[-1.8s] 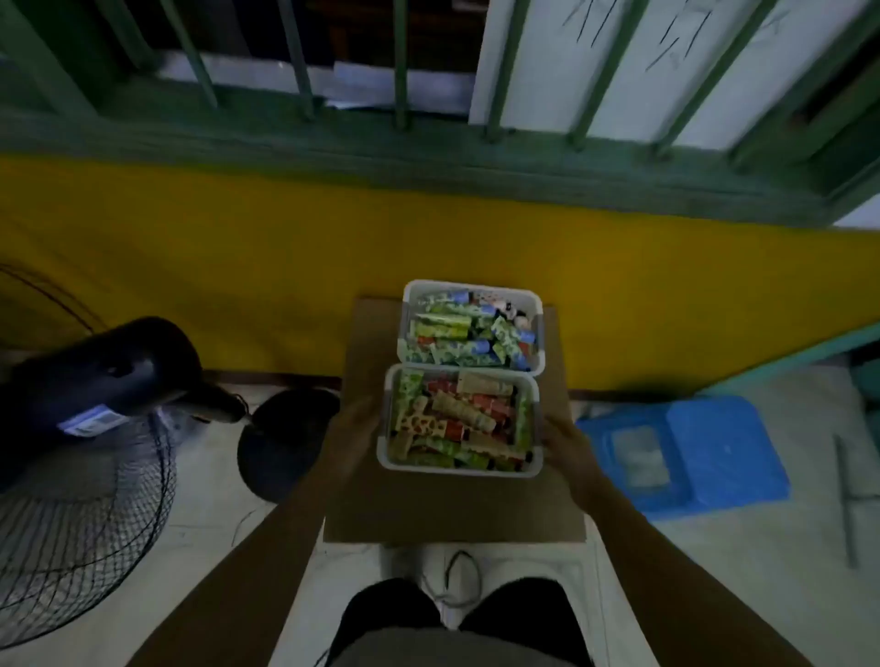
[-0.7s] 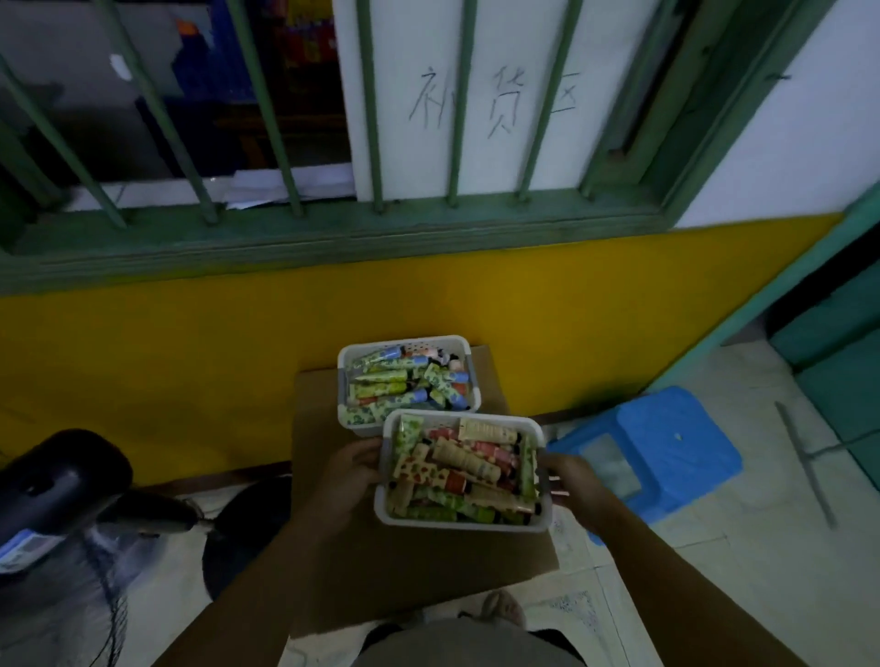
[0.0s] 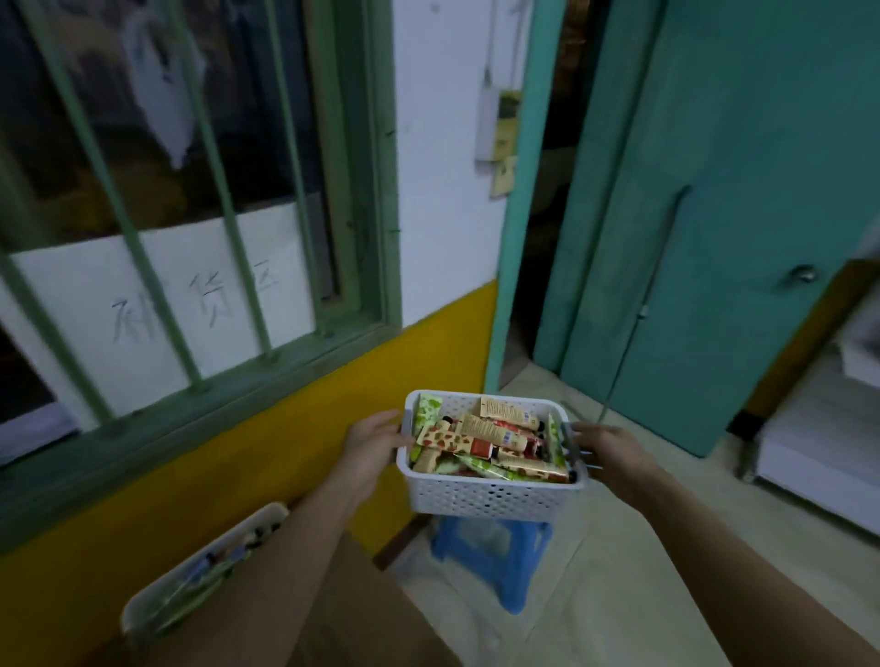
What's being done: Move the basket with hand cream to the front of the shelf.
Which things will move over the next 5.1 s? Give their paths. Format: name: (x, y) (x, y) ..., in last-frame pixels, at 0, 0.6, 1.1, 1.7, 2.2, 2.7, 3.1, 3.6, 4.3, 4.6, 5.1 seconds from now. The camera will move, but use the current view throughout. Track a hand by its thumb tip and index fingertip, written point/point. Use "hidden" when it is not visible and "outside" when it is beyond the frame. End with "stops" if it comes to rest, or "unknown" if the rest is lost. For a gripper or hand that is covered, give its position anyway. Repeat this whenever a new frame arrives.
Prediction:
white basket of red, beige and green hand creams: (491, 452) (756, 368) outside outside outside outside outside outside outside outside outside
left hand: (413, 440)/(399, 411) (679, 345)/(669, 325) (849, 318)/(841, 305) outside outside outside outside outside outside outside outside
right hand: (571, 444)/(558, 434) outside/(862, 365) outside outside outside outside outside outside outside outside outside

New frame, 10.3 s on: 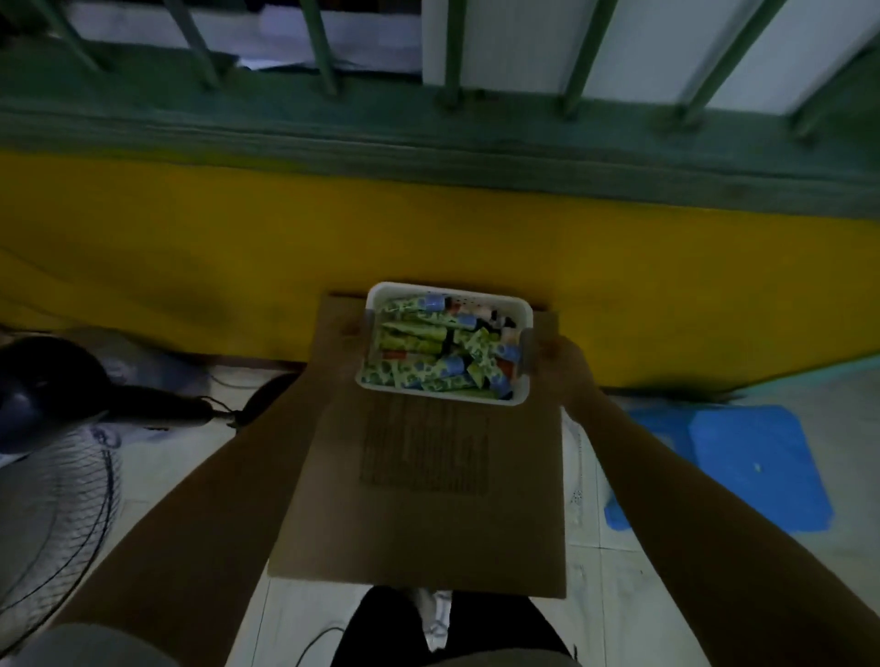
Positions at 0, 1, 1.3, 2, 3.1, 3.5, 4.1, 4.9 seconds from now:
white basket of green and blue hand creams: (445, 344) (593, 391) outside hidden hidden hidden hidden hidden
left hand: (372, 325)/(380, 332) (487, 325)/(492, 340) (865, 397)/outside unknown
right hand: (539, 356)/(537, 363) (722, 467)/(719, 486) outside unknown

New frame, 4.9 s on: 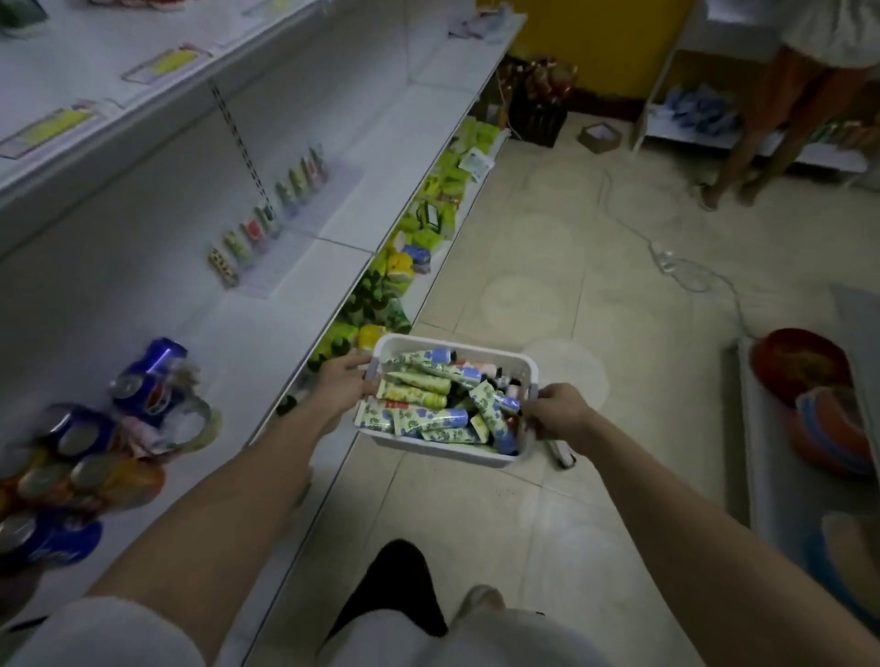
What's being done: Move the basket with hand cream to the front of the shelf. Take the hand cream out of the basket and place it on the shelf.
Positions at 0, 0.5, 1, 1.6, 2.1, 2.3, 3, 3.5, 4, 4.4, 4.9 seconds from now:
white basket of red, beige and green hand creams: hidden (440, 436) (440, 436) (440, 436) (440, 436) (440, 436) (438, 422) (437, 414) (423, 375) stops
white basket of green and blue hand creams: (447, 399) (441, 299) (442, 286) (442, 344) (451, 356) (451, 356) (449, 372) (448, 367) (435, 346) stops
left hand: (377, 389)/(371, 362) (389, 286)/(387, 282) (399, 277)/(400, 283) (414, 352)/(407, 353) (426, 357)/(416, 357) (422, 359)/(413, 361) (415, 410)/(406, 408) (434, 421)/(426, 427) (428, 394)/(410, 394) stops
right hand: (521, 413)/(528, 417) (493, 292)/(496, 304) (480, 274)/(487, 280) (456, 326)/(469, 328) (468, 341)/(475, 346) (472, 350)/(477, 353) (476, 367)/(482, 365) (463, 359)/(462, 359) (447, 340)/(447, 342) (438, 342)/(435, 345) (415, 377)/(422, 375)

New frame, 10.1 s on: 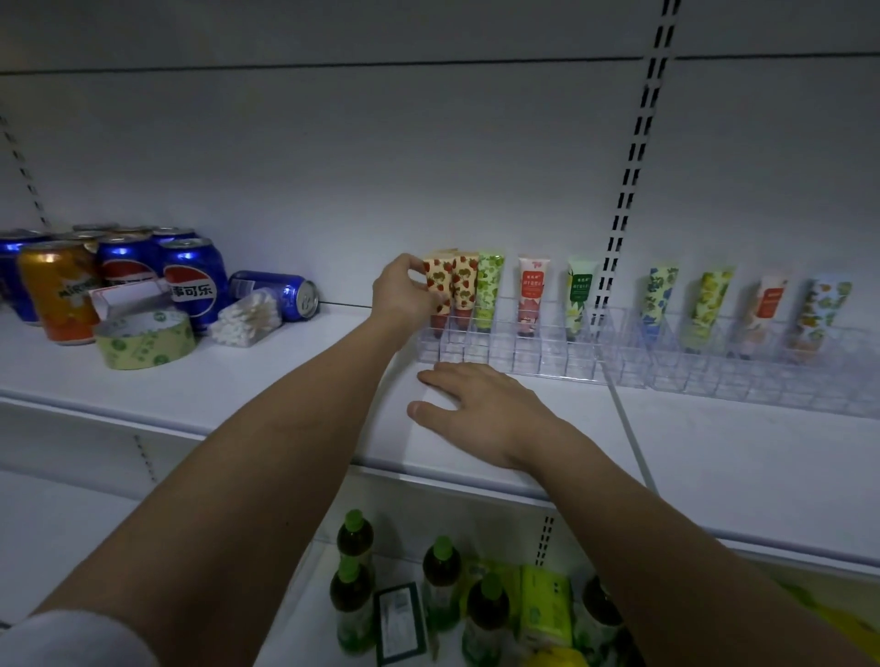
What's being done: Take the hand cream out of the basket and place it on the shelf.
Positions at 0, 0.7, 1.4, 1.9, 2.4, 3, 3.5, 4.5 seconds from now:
strawberry-print hand cream tube: (439, 293) (430, 332) (430, 332) (430, 332) (430, 332) (430, 332) (430, 332) hidden
strawberry-print hand cream tube: hidden hidden hidden hidden outside outside outside (468, 267)
strawberry-print hand cream tube: hidden hidden hidden hidden outside outside (359, 475) (403, 263)
left hand: (443, 290)/(428, 270) (410, 362)/(396, 337) outside outside outside outside/(454, 662) (389, 525)/(363, 443) (423, 276)/(405, 249)
right hand: (408, 398)/(416, 365) (440, 400)/(448, 380) outside outside outside outside (427, 589)/(427, 631) (472, 217)/(467, 225)

